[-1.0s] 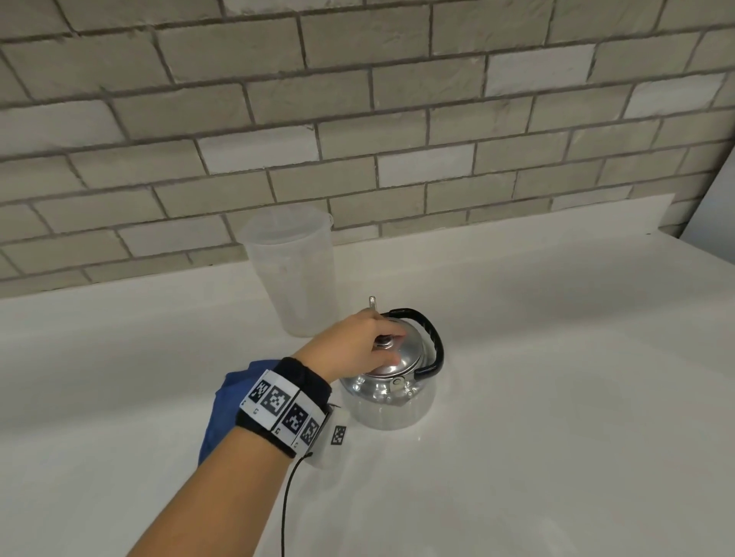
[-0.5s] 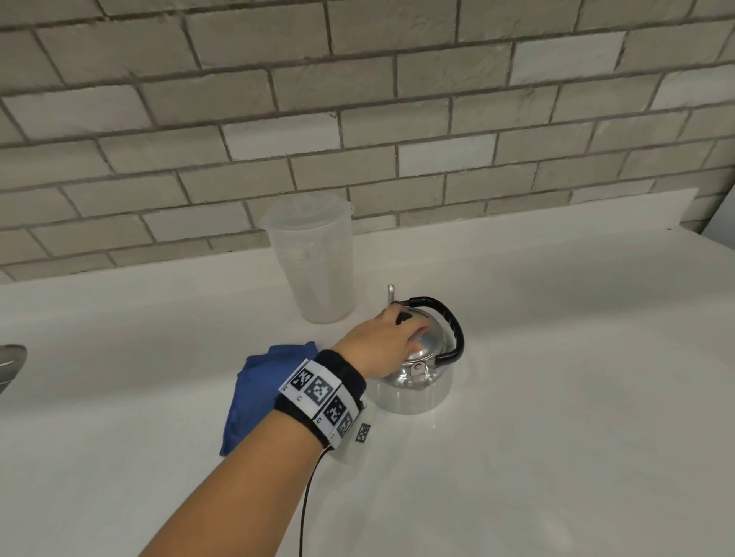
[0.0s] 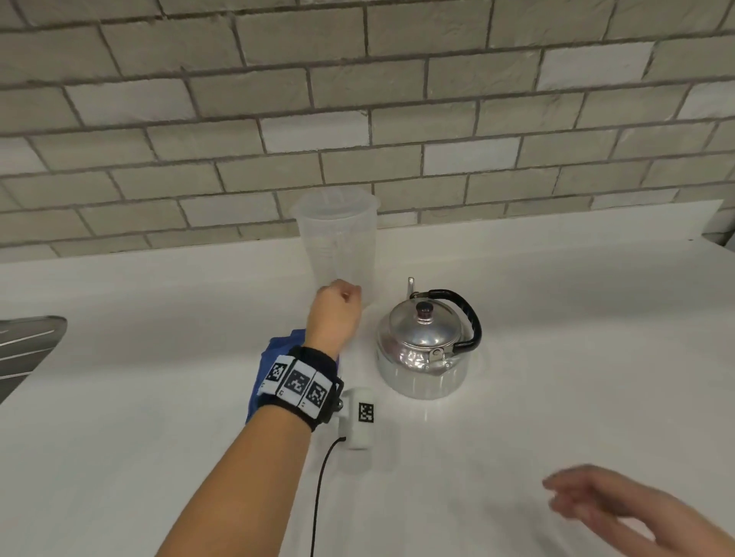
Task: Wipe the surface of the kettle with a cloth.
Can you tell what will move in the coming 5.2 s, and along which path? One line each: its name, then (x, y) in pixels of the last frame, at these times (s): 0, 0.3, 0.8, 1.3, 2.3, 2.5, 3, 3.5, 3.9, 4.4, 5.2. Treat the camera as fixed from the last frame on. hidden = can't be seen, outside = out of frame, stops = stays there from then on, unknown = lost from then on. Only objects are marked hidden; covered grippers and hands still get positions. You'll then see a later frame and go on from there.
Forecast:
silver kettle with black handle: (424, 350) (424, 350) (423, 353) (433, 361) (401, 351) (401, 352) (398, 334) (398, 344) (399, 341) (419, 344) (418, 327)
blue cloth: (278, 365) (300, 361) (345, 350) (394, 341) (368, 357) (365, 351) (378, 359) (369, 364) (342, 362) (389, 345) (398, 380)

